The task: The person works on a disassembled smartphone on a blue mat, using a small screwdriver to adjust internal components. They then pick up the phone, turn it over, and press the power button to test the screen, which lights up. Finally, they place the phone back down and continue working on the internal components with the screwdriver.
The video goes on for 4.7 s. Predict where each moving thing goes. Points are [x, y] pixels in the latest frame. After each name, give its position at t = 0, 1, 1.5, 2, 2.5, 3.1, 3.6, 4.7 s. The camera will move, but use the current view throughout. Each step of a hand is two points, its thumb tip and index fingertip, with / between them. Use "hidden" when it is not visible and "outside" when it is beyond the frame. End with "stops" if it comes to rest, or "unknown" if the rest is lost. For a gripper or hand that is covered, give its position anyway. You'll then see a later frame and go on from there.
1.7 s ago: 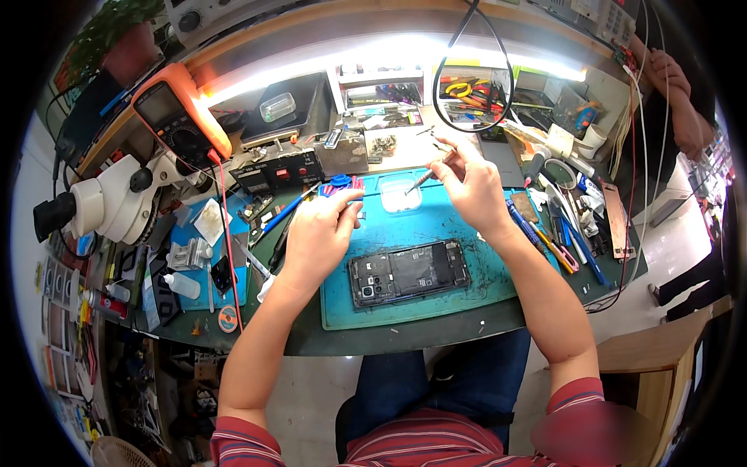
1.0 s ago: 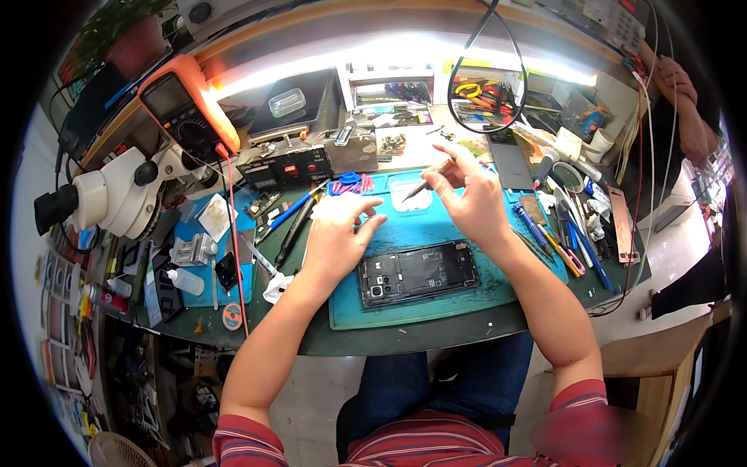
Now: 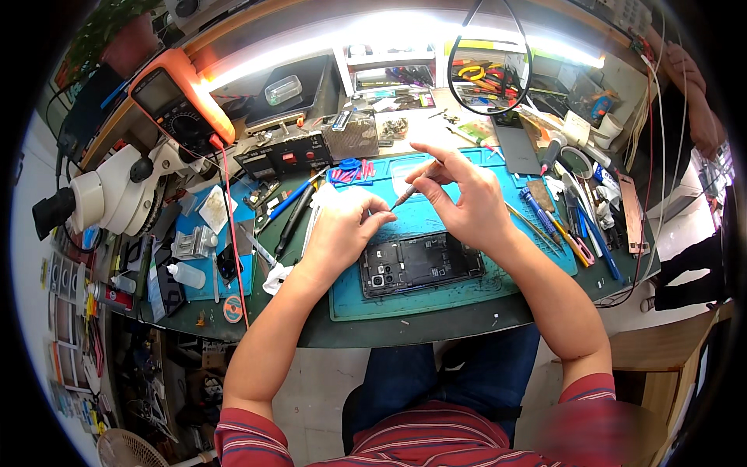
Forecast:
small copper and silver precision screwdriver: [416, 187] [367, 228] [362, 223] [357, 221] [355, 215] [414, 184] [406, 188] [379, 266]
left hand: [390, 220]/[382, 214] [345, 256]/[362, 248] [348, 254]/[358, 234] [348, 253]/[356, 239] [349, 250]/[356, 237] [357, 228]/[359, 214] [383, 228]/[376, 219] [364, 299]/[374, 284]
right hand: [418, 183]/[412, 143] [374, 225]/[343, 182] [353, 227]/[330, 180] [358, 223]/[324, 178] [361, 218]/[326, 174] [415, 176]/[415, 139] [404, 185]/[403, 143] [385, 267]/[348, 228]

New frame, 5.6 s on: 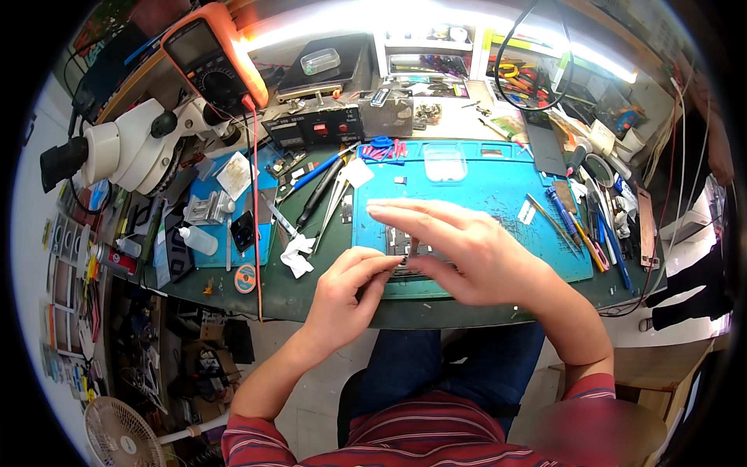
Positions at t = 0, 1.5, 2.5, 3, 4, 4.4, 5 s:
small copper and silver precision screwdriver: [413, 244] [472, 144] [448, 162] [448, 163] [444, 165] [443, 167] [422, 212]
left hand: [385, 276]/[397, 261] [386, 165]/[390, 155] [410, 199]/[406, 191] [407, 199]/[402, 192] [397, 198]/[390, 197] [398, 200]/[392, 197] [385, 245]/[378, 245]
right hand: [407, 251]/[381, 215] [478, 136]/[481, 108] [451, 155]/[452, 120] [453, 155]/[454, 117] [454, 154]/[452, 120] [451, 159]/[450, 119] [424, 208]/[420, 157]

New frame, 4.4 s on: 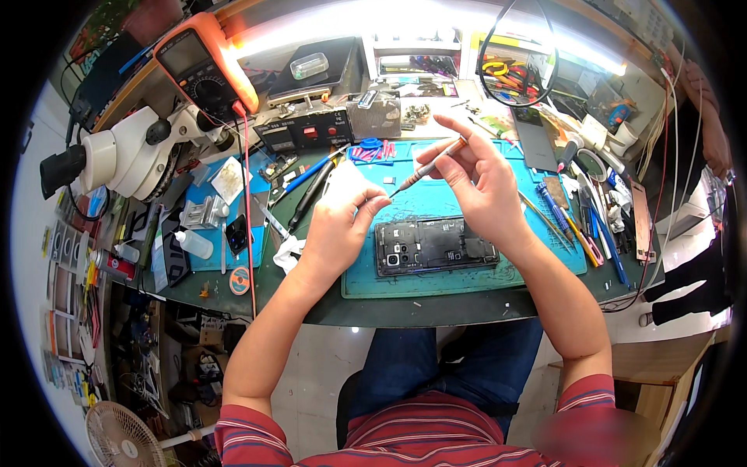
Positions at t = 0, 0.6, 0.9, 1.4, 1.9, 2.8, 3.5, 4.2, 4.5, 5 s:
small copper and silver precision screwdriver: [428, 166] [407, 210] [397, 240] [381, 259] [383, 248] [428, 169] [415, 176] [425, 167] [433, 162] [508, 177]
left hand: [386, 200]/[381, 197] [374, 245]/[367, 245] [378, 280]/[384, 264] [371, 281]/[382, 262] [367, 277]/[373, 241] [358, 247]/[363, 226] [386, 210]/[380, 201] [387, 205]/[383, 200] [389, 199]/[381, 191] [456, 205]/[450, 200]
right hand: [436, 158]/[435, 118] [410, 207]/[404, 157] [400, 240]/[375, 192] [392, 260]/[355, 227] [386, 258]/[354, 213] [428, 167]/[424, 122] [418, 170]/[420, 133] [432, 156]/[437, 121] [439, 150]/[444, 130] [512, 176]/[515, 135]

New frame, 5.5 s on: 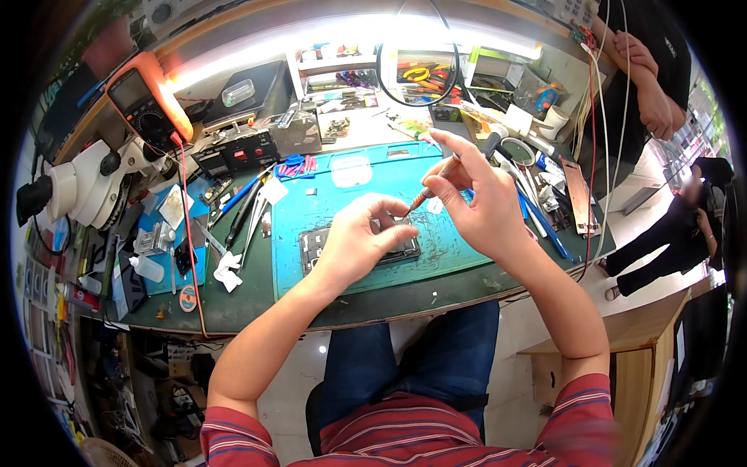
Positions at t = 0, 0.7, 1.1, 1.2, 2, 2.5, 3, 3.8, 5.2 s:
small copper and silver precision screwdriver: [430, 188] [418, 198] [418, 197] [418, 192] [419, 194] [420, 193] [373, 163] [363, 166] [371, 161]
left hand: [409, 231]/[403, 210] [392, 235]/[404, 218] [306, 165]/[309, 146] [279, 162]/[280, 143] [262, 157]/[260, 135] [266, 157]/[264, 137] [306, 177]/[308, 170] [333, 201]/[329, 194] [340, 193]/[332, 171]
right hand: [432, 182]/[433, 136] [415, 203]/[402, 159] [417, 198]/[404, 149] [412, 204]/[401, 153] [417, 195]/[402, 146] [420, 194]/[403, 146] [378, 157]/[378, 130] [366, 163]/[369, 137] [376, 156]/[380, 127]

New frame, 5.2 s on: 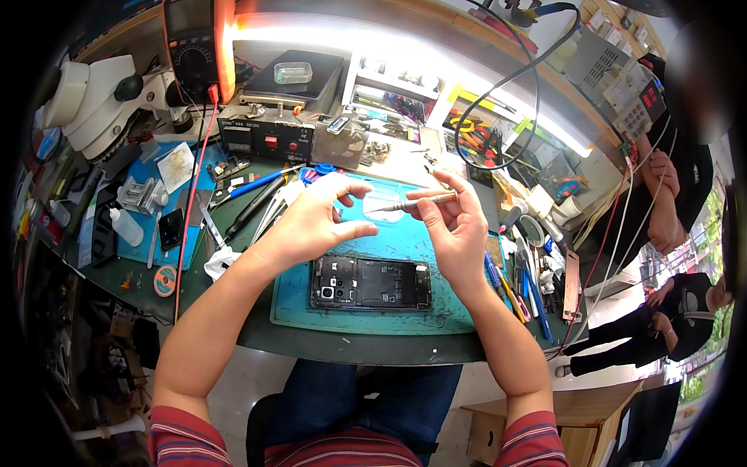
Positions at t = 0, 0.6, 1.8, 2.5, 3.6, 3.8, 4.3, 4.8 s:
small copper and silver precision screwdriver: [413, 203] [472, 214] [441, 245] [437, 241] [412, 198] [408, 203] [435, 238] [462, 287]
left hand: [371, 224]/[367, 196] [398, 296]/[406, 263] [392, 327]/[410, 280] [391, 326]/[409, 281] [361, 221]/[359, 205] [365, 227]/[362, 218] [388, 259]/[382, 250] [412, 301]/[426, 297]
right hand: [422, 201]/[432, 173] [479, 208]/[495, 176] [436, 250]/[437, 202] [437, 248]/[430, 197] [418, 196]/[425, 169] [415, 203]/[422, 173] [434, 238]/[440, 199] [462, 287]/[467, 246]

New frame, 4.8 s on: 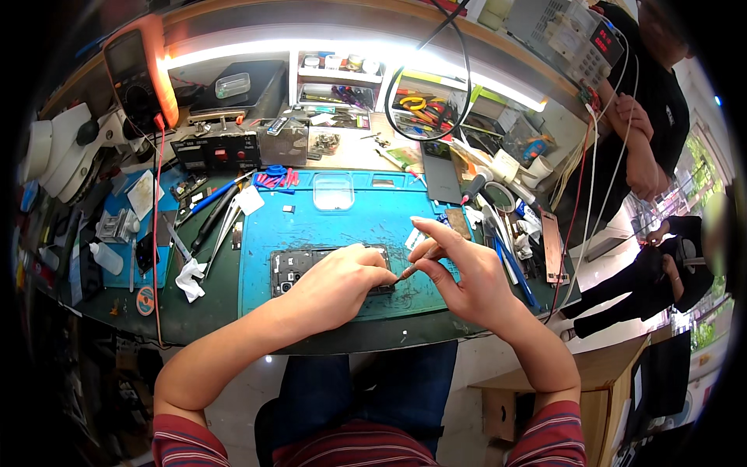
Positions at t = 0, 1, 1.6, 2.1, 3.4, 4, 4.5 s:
small copper and silver precision screwdriver: [418, 264] [412, 265] [412, 266] [412, 263] [410, 262] [362, 183] [365, 186]
left hand: [376, 285]/[391, 279] [294, 180]/[300, 171] [286, 174]/[293, 165] [284, 172]/[290, 162] [289, 174]/[296, 165] [310, 189]/[308, 181] [333, 216]/[328, 209]
right hand: [420, 264]/[414, 220] [410, 272]/[408, 216] [412, 268]/[403, 220] [414, 269]/[401, 215] [413, 265]/[400, 214] [366, 177]/[373, 148] [370, 182]/[377, 147]

